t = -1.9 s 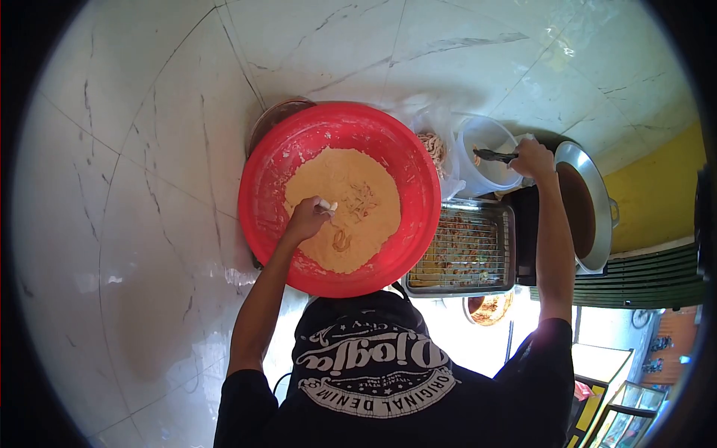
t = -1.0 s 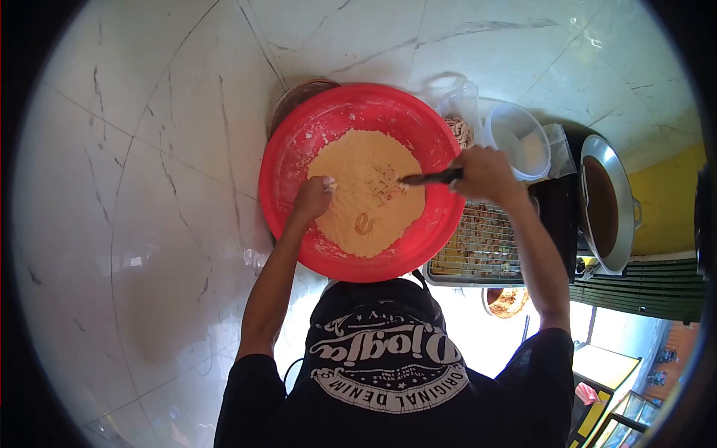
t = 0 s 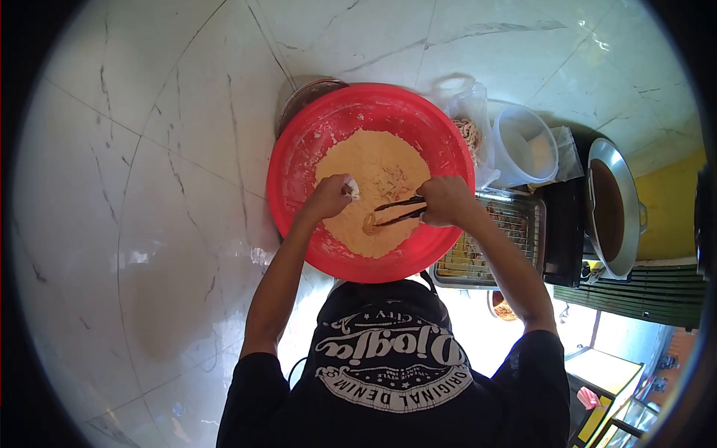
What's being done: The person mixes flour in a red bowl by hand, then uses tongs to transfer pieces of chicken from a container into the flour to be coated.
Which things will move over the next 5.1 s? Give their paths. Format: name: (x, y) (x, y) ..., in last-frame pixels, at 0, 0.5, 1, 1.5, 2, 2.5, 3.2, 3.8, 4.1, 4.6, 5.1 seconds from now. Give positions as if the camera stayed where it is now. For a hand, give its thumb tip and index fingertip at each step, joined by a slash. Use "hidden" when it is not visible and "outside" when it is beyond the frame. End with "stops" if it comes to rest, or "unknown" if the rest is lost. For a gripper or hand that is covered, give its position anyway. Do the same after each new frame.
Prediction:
black tongs: (403, 209) (416, 190) (548, 135) (528, 160) (533, 149) (531, 151) (538, 142) (534, 146) (520, 132) (399, 219) (405, 200)
floured chicken strips: (353, 192) (372, 194) (514, 129) (512, 138) (510, 145) (508, 149) (514, 142) (511, 143) (486, 121) (373, 227) (372, 224)
floured chicken strips: hidden hidden hidden (373, 186) (358, 190) (353, 201) (342, 202) (339, 200) (344, 197) (348, 190) (349, 189)
left hand: (353, 198)/(351, 190) (364, 196)/(366, 187) (382, 195)/(382, 190) (370, 190)/(372, 189) (357, 191)/(361, 189) (351, 191)/(351, 206) (348, 203)/(342, 199) (337, 205)/(337, 198) (344, 202)/(350, 189) (346, 200)/(342, 178) (350, 196)/(349, 186)
right hand: (430, 217)/(429, 204) (444, 197)/(439, 184) (572, 148)/(575, 130) (545, 164)/(544, 156) (554, 155)/(555, 145) (549, 161)/(554, 150) (555, 157)/(562, 143) (552, 159)/(558, 146) (541, 149)/(548, 134) (424, 224)/(422, 213) (429, 212)/(429, 198)

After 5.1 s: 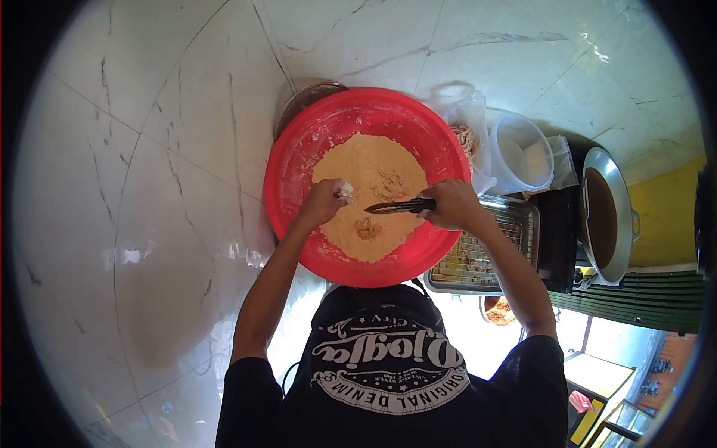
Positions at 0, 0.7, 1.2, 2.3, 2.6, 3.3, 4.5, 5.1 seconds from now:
black tongs: (402, 206) (423, 196) (540, 133) (529, 152) (519, 168) (530, 156) (496, 139) (393, 219)
floured chicken strips: (346, 193) (376, 192) (504, 114) (506, 148) (506, 148) (507, 148) (455, 126) (356, 227)
floured chicken strips: hidden hidden hidden (391, 186) (375, 196) (352, 196) (341, 190) (339, 190)
left hand: (347, 201)/(346, 190) (371, 189)/(370, 171) (381, 194)/(388, 182) (396, 193)/(389, 187) (380, 202)/(372, 196) (358, 202)/(354, 199) (344, 200)/(342, 187) (344, 197)/(345, 191)
right hand: (427, 218)/(427, 204) (447, 207)/(444, 190) (554, 150)/(562, 137) (547, 163)/(548, 152) (533, 172)/(534, 164) (548, 170)/(552, 155) (515, 157)/(520, 141) (417, 228)/(419, 216)

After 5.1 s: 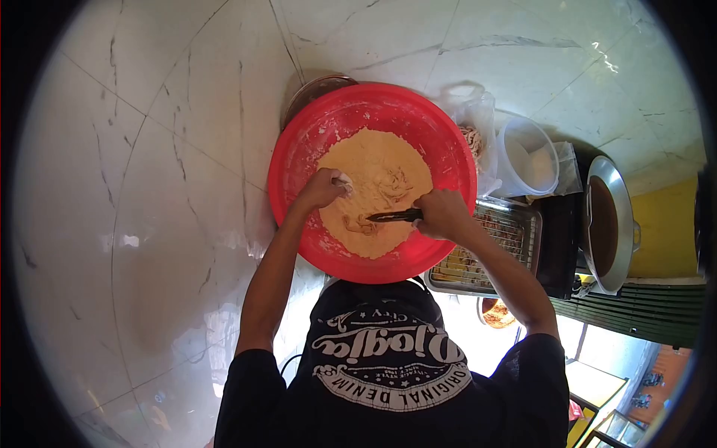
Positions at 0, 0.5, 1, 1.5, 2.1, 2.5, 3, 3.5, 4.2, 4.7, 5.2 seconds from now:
black tongs: (398, 216) (403, 195) (454, 171) (543, 156) (527, 167) (542, 150) (539, 157) (529, 173) (543, 160) (541, 142) (412, 204)
floured chicken strips: (344, 184) (353, 178) (411, 166) (521, 152) (516, 142) (512, 137) (515, 154) (517, 152) (521, 150) (513, 128) (376, 216)
floured chicken strips: hidden hidden hidden hidden (368, 181) (366, 178) (360, 177) (348, 178) (355, 178) (346, 180) (347, 179)
left hand: (349, 192)/(350, 186) (356, 190)/(356, 171) (375, 183)/(377, 170) (385, 193)/(389, 192) (364, 178)/(364, 161) (362, 176)/(368, 167) (357, 183)/(350, 167) (349, 185)/(343, 170) (357, 186)/(351, 171) (350, 185)/(348, 182) (349, 182)/(348, 177)
right hand: (421, 226)/(423, 214) (422, 212)/(424, 196) (475, 184)/(474, 169) (563, 166)/(565, 155) (544, 174)/(545, 165) (556, 165)/(563, 150) (552, 173)/(560, 158) (543, 181)/(546, 172) (556, 176)/(565, 162) (554, 162)/(563, 150) (440, 210)/(438, 201)

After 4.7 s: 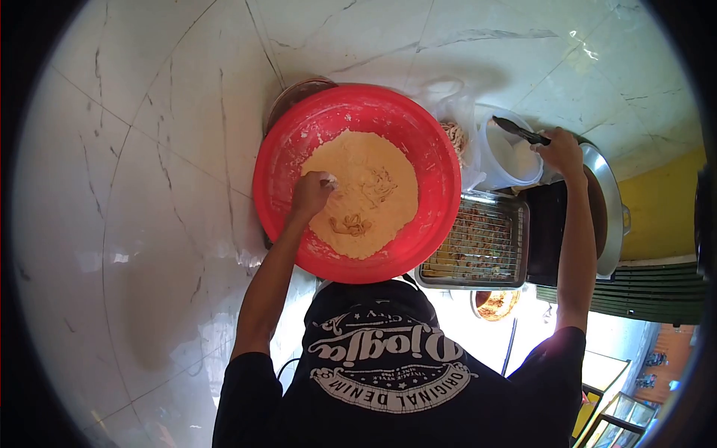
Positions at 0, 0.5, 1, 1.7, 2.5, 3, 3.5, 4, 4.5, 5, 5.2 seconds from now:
black tongs: (522, 132) (396, 201) (390, 193) (437, 174) (512, 157) (513, 152) (515, 151) (522, 144) stops
floured chicken strips: (494, 120) (362, 216) (356, 223) (356, 223) hidden hidden hidden hidden hidden hidden hidden
floured chicken strips: (330, 183) (331, 181) (338, 186) (398, 178) (495, 158) (493, 149) (495, 151) (501, 143) stops
floured chicken strips: hidden hidden hidden hidden (362, 178) (344, 182) stops
left hand: (334, 187)/(332, 184) (334, 184)/(332, 179) (337, 187)/(336, 181) (361, 181)/(363, 173) (358, 176)/(360, 170) (342, 186)/(341, 181) (341, 190)/(338, 184) (345, 194)/(339, 192) stops
right hand: (536, 151)/(545, 138) (425, 206)/(422, 197) (414, 206)/(417, 193) (464, 186)/(459, 172) (533, 163)/(533, 155) (534, 160)/(534, 152) (536, 158)/(537, 149) (544, 153)/(545, 144) (542, 155)/(549, 142) (541, 158)/(548, 145) (543, 160)/(548, 148)

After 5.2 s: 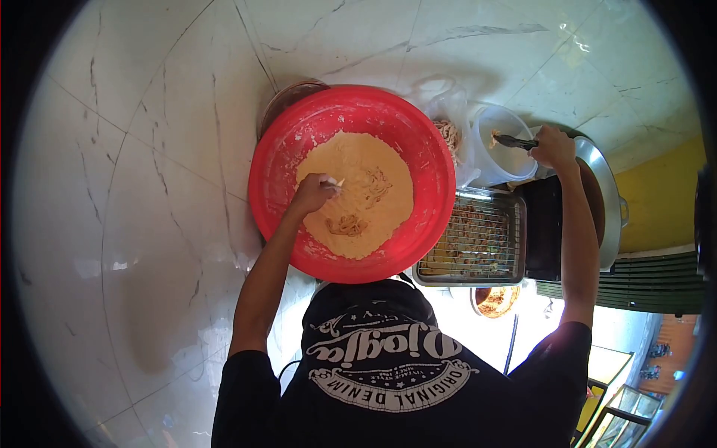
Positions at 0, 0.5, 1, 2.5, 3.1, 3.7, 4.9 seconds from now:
black tongs: (516, 142) (516, 133) (409, 187) (443, 155) (513, 148) (507, 153) (512, 138)
floured chicken strips: (494, 139) (492, 129) (378, 196) hidden hidden hidden hidden
floured chicken strips: (336, 185) (331, 180) (329, 183) (400, 156) (491, 146) (487, 150) (490, 136)
left hand: (336, 194)/(332, 191) (329, 182)/(328, 180) (331, 185)/(330, 183) (362, 193)/(365, 186) (375, 196)/(379, 192) (334, 197)/(331, 196) (333, 203)/(331, 205)
right hand: (537, 155)/(542, 142) (538, 144)/(542, 132) (440, 191)/(434, 183) (468, 167)/(466, 154) (534, 154)/(535, 148) (525, 162)/(531, 149) (532, 148)/(534, 138)

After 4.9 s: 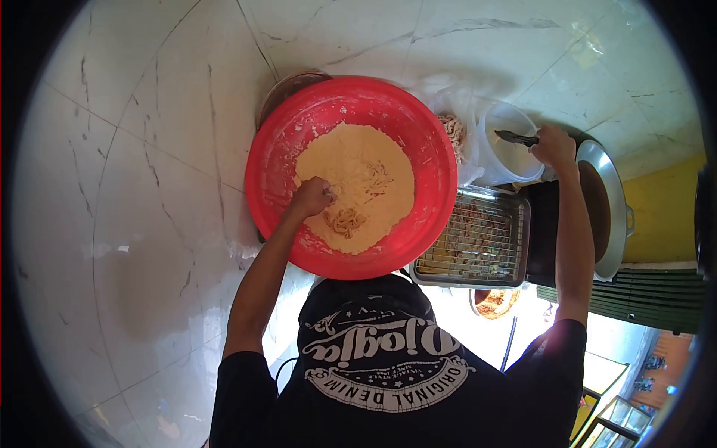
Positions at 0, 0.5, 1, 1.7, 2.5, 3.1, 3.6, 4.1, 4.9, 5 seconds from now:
black tongs: (519, 138) (522, 138) (521, 140) (404, 183) (383, 186) (405, 186) (488, 131) (508, 151) (522, 135) (520, 137)
floured chicken strips: (496, 134) (494, 133) (493, 136) (370, 188) hidden hidden hidden hidden hidden hidden
floured chicken strips: (329, 194) (335, 186) (336, 178) (330, 179) (339, 179) (364, 181) (451, 122) (473, 127) (499, 135) (498, 139)
floured chicken strips: hidden hidden hidden hidden hidden hidden hidden (350, 182) (325, 189) (327, 190)
left hand: (331, 196)/(329, 198) (338, 194)/(336, 190) (336, 179)/(338, 177) (331, 184)/(331, 181) (338, 182)/(337, 172) (359, 181)/(361, 170) (371, 189)/(373, 186) (345, 184)/(345, 177) (322, 190)/(324, 187) (326, 194)/(328, 190)
right hand: (540, 149)/(542, 139) (540, 152)/(545, 138) (542, 153)/(546, 138) (437, 187)/(435, 182) (406, 199)/(410, 187) (429, 199)/(429, 182) (513, 149)/(516, 129) (528, 159)/(529, 150) (542, 147)/(549, 132) (538, 149)/(546, 134)

